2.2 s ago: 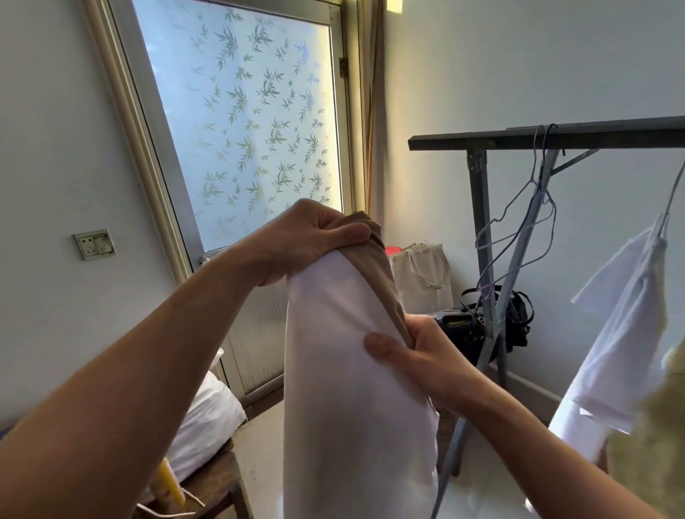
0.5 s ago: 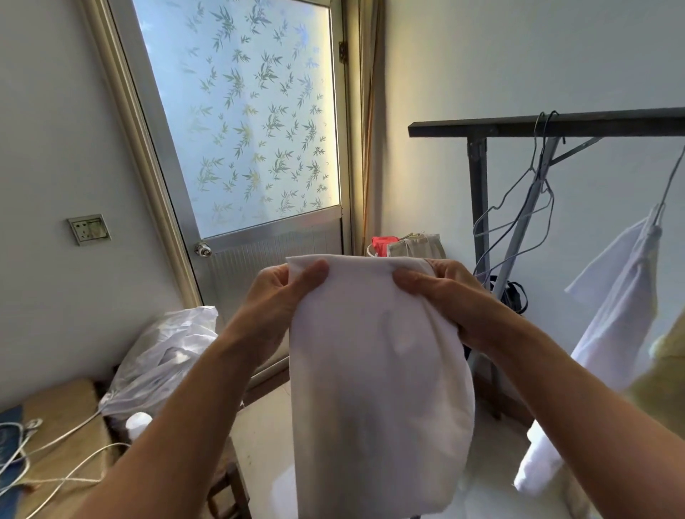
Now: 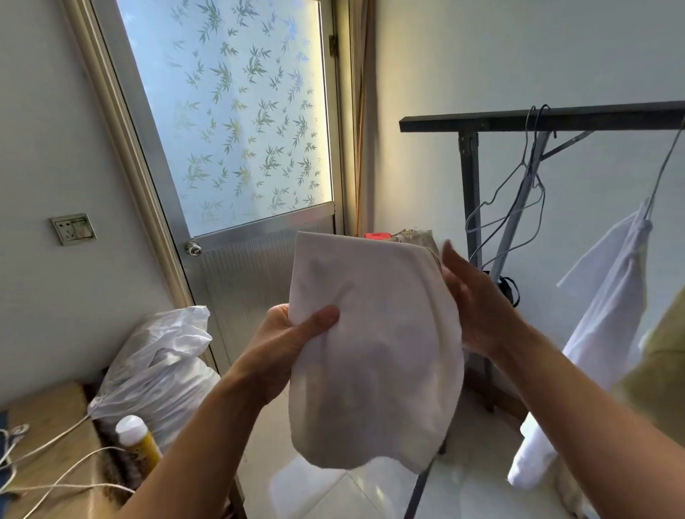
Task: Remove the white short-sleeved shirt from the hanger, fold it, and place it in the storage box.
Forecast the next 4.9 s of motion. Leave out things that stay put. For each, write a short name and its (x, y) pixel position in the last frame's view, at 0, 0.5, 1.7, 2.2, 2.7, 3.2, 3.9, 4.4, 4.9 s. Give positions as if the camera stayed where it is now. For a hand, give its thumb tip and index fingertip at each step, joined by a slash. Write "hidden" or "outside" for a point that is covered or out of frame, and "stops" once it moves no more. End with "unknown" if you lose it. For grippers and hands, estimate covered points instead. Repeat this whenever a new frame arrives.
white shirt with brown trim: (375, 351) (373, 369) (355, 358) (356, 376) (404, 372) (426, 432) (400, 503) outside outside
left hand: (343, 311)/(340, 314) (326, 298)/(312, 265) (309, 308)/(303, 298) (338, 309)/(333, 312) (291, 329)/(370, 341) (378, 398)/(382, 404) (369, 471)/(373, 488) outside outside
right hand: (436, 247)/(399, 272) (407, 308)/(399, 306) (409, 286)/(403, 306) (384, 297)/(380, 279) (411, 354)/(405, 338) (436, 380)/(425, 395) (410, 478)/(410, 475) outside outside

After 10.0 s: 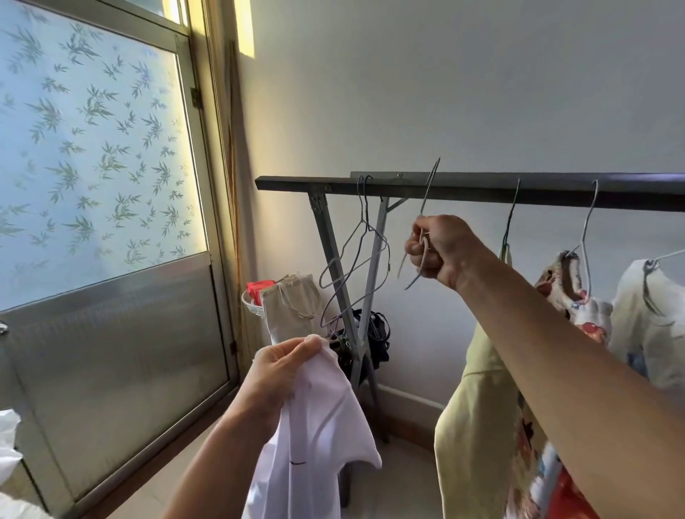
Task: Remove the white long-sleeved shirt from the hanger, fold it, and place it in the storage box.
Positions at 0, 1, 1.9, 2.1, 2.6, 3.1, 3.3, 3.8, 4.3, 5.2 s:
white shirt with red lettering: (310, 433) (294, 441) (324, 457) (298, 454) (278, 462) (267, 472) (275, 488) (290, 481) (249, 453) (218, 461)
gray wire hanger: (421, 230) (411, 254) stops
left hand: (322, 340)/(332, 348) (284, 324)/(295, 313) (191, 375)/(173, 403) (156, 376)/(170, 377) (130, 337)/(136, 357) (231, 354)/(244, 372) (248, 354)/(260, 366) (258, 362)/(250, 318) (257, 317)/(247, 338) (233, 272)/(235, 306)
right hand: (418, 232)/(417, 233) (289, 314)/(294, 316) (355, 292)/(351, 307) (371, 291)/(368, 307) (348, 301)/(352, 320) (264, 342)/(267, 363) (254, 344)/(256, 364) (249, 358)/(249, 367) (306, 387)/(301, 390) (270, 338)/(257, 344)

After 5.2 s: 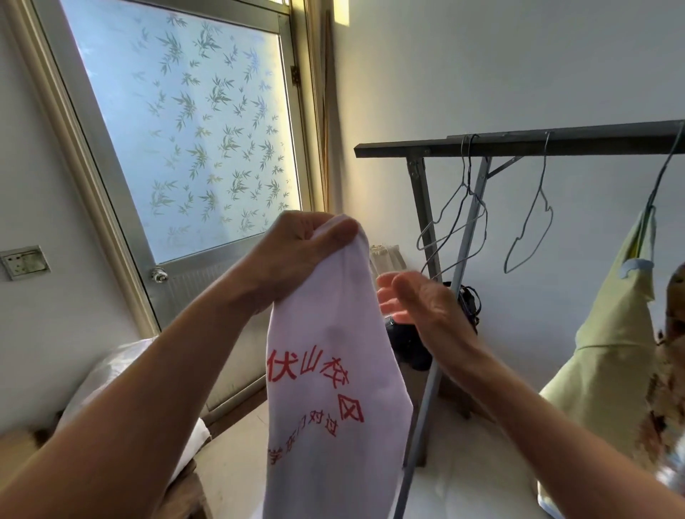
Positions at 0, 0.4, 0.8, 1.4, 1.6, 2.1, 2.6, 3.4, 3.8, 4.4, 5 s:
white shirt with red lettering: (334, 380) (345, 391) (374, 387) (357, 404) (367, 410) (363, 403) (363, 388) (374, 390) (375, 375) (373, 409) (375, 421)
left hand: (358, 218)/(358, 248) (345, 222)/(340, 233) (310, 314)/(344, 311) (337, 352)/(333, 310) (322, 338)/(327, 329) (309, 327)/(328, 332) (325, 342)/(336, 340) (341, 376)/(329, 320) (309, 330)/(321, 329) (301, 324)/(323, 345) (297, 367)/(328, 381)
right hand: (386, 279)/(371, 286) (353, 344)/(352, 329) (373, 308)/(370, 301) (383, 339)/(372, 322) (382, 330)/(379, 328) (385, 289)/(373, 292) (422, 301)/(375, 314) (401, 322)/(397, 329) (411, 303)/(403, 317) (426, 283)/(420, 306) (401, 400)/(392, 396)

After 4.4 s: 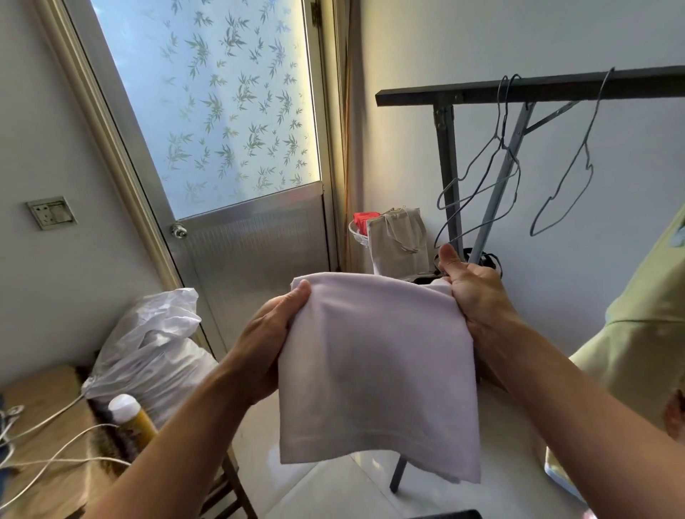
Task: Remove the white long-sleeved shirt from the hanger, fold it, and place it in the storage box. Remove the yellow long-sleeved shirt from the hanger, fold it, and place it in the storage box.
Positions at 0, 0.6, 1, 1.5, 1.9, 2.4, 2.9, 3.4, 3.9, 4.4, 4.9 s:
white shirt with red lettering: (377, 369) (380, 380) (374, 393) (364, 437) (366, 487) outside outside outside outside outside hidden
left hand: (306, 281)/(329, 302) (302, 324)/(336, 339) (346, 419)/(330, 391) (318, 430)/(335, 440) (341, 469)/(345, 482) outside outside outside (353, 475)/(353, 470) (360, 394)/(364, 390) (426, 318)/(434, 311)
right hand: (443, 244)/(435, 269) (408, 362)/(399, 358) (428, 360)/(393, 373) (371, 434)/(371, 425) (376, 471)/(377, 475) outside outside outside (380, 471)/(374, 476) (396, 401)/(384, 404) (486, 313)/(471, 309)

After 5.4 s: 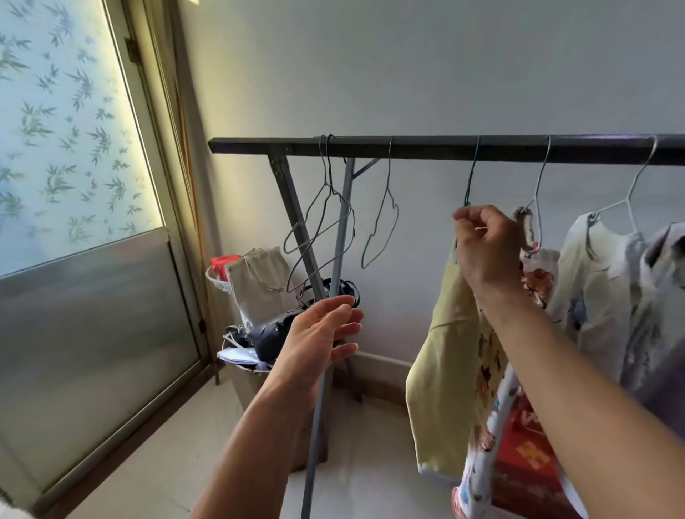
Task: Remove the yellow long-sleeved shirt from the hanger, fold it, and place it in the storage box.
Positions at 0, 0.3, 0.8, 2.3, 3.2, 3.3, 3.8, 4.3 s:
yellow long-sleeved shirt: (447, 364) (444, 361) (438, 353) (326, 414) (324, 402) (325, 411) (327, 421) (324, 392)
green wire hanger: (468, 199) (466, 204) (457, 184) (447, 214) (433, 209) stops
left hand: (347, 309)/(357, 302) (357, 295)/(368, 288) (368, 286)/(381, 279) (333, 310)/(338, 325) (307, 293)/(312, 284) (306, 292)/(312, 284) (270, 340)/(262, 316) (217, 332)/(207, 352)
right hand: (463, 220)/(454, 212) (459, 236)/(461, 241) (439, 210)/(442, 207) (457, 198)/(461, 209) (357, 258)/(363, 246) (315, 293)/(319, 279) (281, 289)/(277, 297) (336, 267)/(338, 278)

